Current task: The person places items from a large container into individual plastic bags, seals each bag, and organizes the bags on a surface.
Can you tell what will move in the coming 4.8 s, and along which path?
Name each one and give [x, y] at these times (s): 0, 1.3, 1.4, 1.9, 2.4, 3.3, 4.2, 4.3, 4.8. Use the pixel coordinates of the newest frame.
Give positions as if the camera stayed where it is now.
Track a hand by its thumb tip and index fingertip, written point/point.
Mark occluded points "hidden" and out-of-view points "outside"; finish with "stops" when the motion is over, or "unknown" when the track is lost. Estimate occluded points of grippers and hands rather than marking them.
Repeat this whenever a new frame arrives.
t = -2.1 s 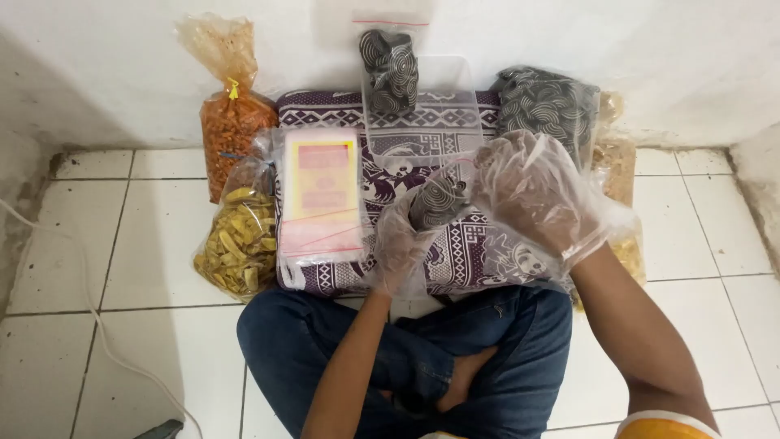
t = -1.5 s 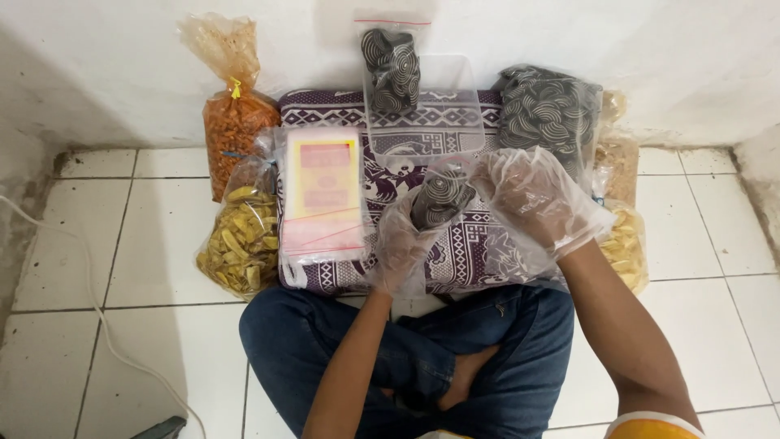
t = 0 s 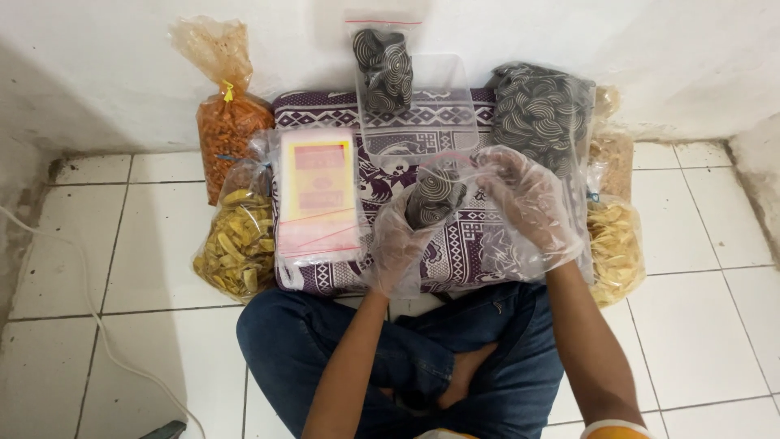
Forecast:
left hand: [459, 216]/[432, 186] [458, 235]/[410, 178] [450, 221]/[410, 184] [452, 226]/[412, 193] [430, 203]/[419, 197] [457, 205]/[435, 204] [451, 218]/[429, 211] [456, 215]/[432, 209] [466, 223]/[439, 201]
right hand: [468, 183]/[482, 147] [464, 194]/[476, 184] [461, 196]/[472, 183] [473, 215]/[493, 180] [460, 213]/[468, 201] [512, 290]/[515, 283] [513, 226]/[523, 211] [503, 210]/[527, 192] [502, 200]/[522, 180]

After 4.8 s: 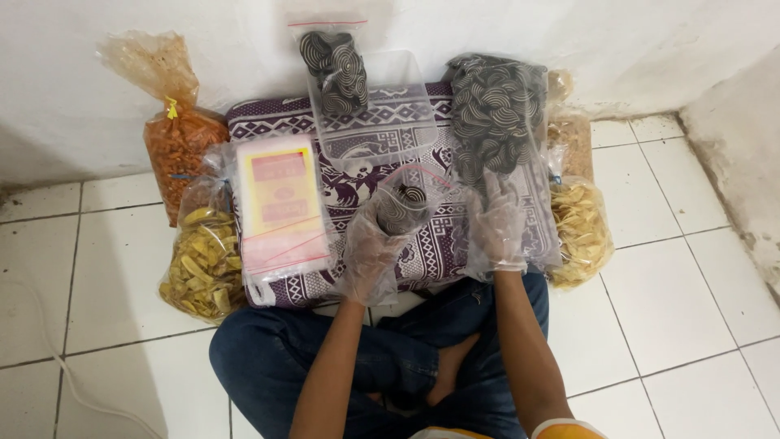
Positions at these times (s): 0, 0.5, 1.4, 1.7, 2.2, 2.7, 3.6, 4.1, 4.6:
left hand: [431, 221]/[403, 201] [425, 222]/[396, 197] [413, 224]/[395, 190] [415, 225]/[396, 190] [425, 219]/[404, 208] [419, 207]/[395, 199] [392, 235]/[387, 226] [403, 233]/[377, 205] [434, 208]/[411, 189]
right hand: [467, 193]/[485, 172] [477, 192]/[501, 174] [491, 193]/[530, 203] [491, 191]/[502, 194] [495, 191]/[505, 195] [494, 211]/[501, 212] [503, 199]/[506, 202] [503, 142]/[545, 91] [490, 135]/[490, 138]

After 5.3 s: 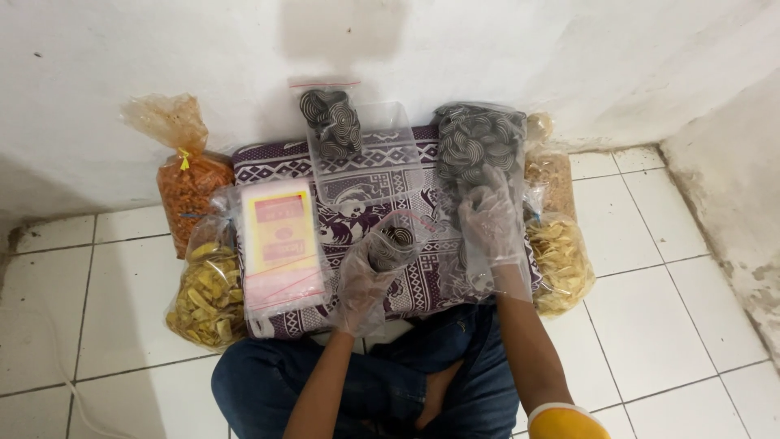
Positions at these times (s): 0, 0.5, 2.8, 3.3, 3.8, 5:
small zip bag of black spiral snacks: [394, 241] [391, 245] [395, 242] [402, 242] [399, 236] [368, 258]
handful of black spiral snacks: hidden [495, 258] [404, 241] [433, 224] [426, 239] [418, 235]
left hand: [404, 259]/[387, 256] [401, 273]/[387, 243] [373, 264]/[373, 241] [400, 262]/[380, 244] [404, 257]/[380, 234] [391, 275]/[372, 261]
right hand: [464, 203]/[467, 203] [496, 255]/[500, 241] [408, 244]/[385, 235] [477, 196]/[488, 190] [409, 268]/[410, 233] [436, 202]/[423, 206]

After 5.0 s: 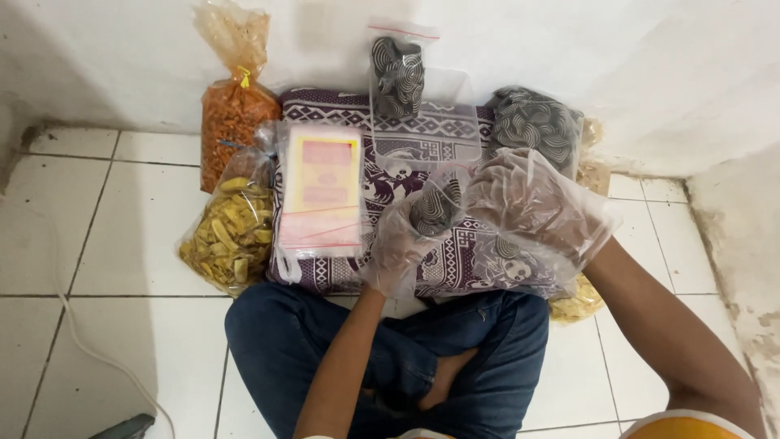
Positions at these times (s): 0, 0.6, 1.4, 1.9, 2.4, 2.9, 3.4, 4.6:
handful of black spiral snacks: [485, 195] [464, 190] hidden hidden hidden hidden hidden hidden
left hand: [459, 226]/[439, 209] [454, 223]/[429, 197] [450, 223]/[426, 191] [462, 221]/[433, 191] [444, 231]/[436, 188] [448, 233]/[437, 195] [445, 220]/[438, 188] [465, 228]/[439, 198]
right hand: [517, 161]/[496, 166] [509, 167]/[497, 167] [525, 184]/[520, 176] [507, 293]/[509, 281] [510, 261]/[513, 240] [488, 247]/[493, 225] [523, 210]/[535, 188] [527, 205]/[530, 204]

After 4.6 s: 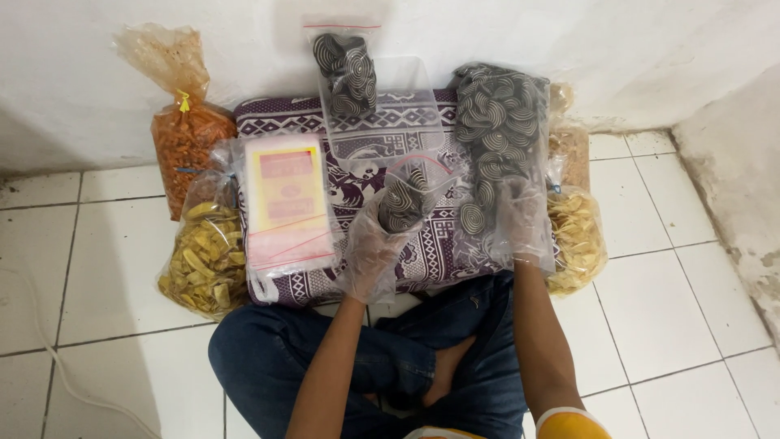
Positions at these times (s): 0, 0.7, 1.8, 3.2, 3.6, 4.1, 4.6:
handful of black spiral snacks: hidden hidden [512, 265] [434, 196] [432, 199] hidden hidden
left hand: [429, 226]/[401, 198] [425, 224]/[397, 196] [397, 255]/[400, 192] [420, 225]/[401, 198] [422, 224]/[405, 198] [421, 228]/[399, 204] [426, 222]/[395, 193]
right hand: [499, 187]/[503, 186] [507, 200]/[507, 203] [526, 272]/[526, 279] [448, 196]/[463, 195] [421, 199]/[425, 194] [425, 193]/[419, 181] [456, 186]/[440, 156]

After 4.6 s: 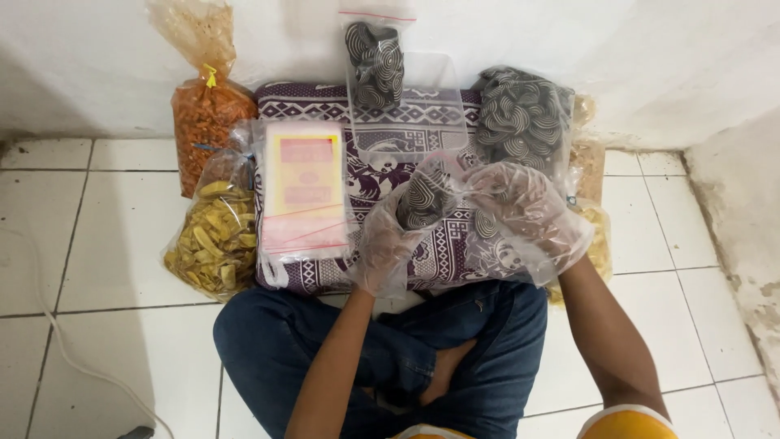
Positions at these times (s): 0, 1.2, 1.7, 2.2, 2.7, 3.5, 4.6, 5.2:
small zip bag of black spiral snacks: [425, 196] [432, 199] [444, 195] [436, 203] [433, 194] [427, 194] [433, 199] [426, 199]
left hand: [446, 218]/[418, 186] [437, 165]/[422, 153] [468, 201]/[470, 187] [414, 173]/[430, 161] [415, 181]/[419, 172] [419, 173]/[416, 170] [440, 176]/[436, 176] [433, 177]/[430, 171]
right hand: [482, 185]/[471, 152] [473, 192]/[484, 165] [452, 190]/[462, 178] [455, 186]/[453, 169] [458, 200]/[457, 177] [456, 216]/[456, 178] [445, 188]/[446, 160] [440, 187]/[440, 160]

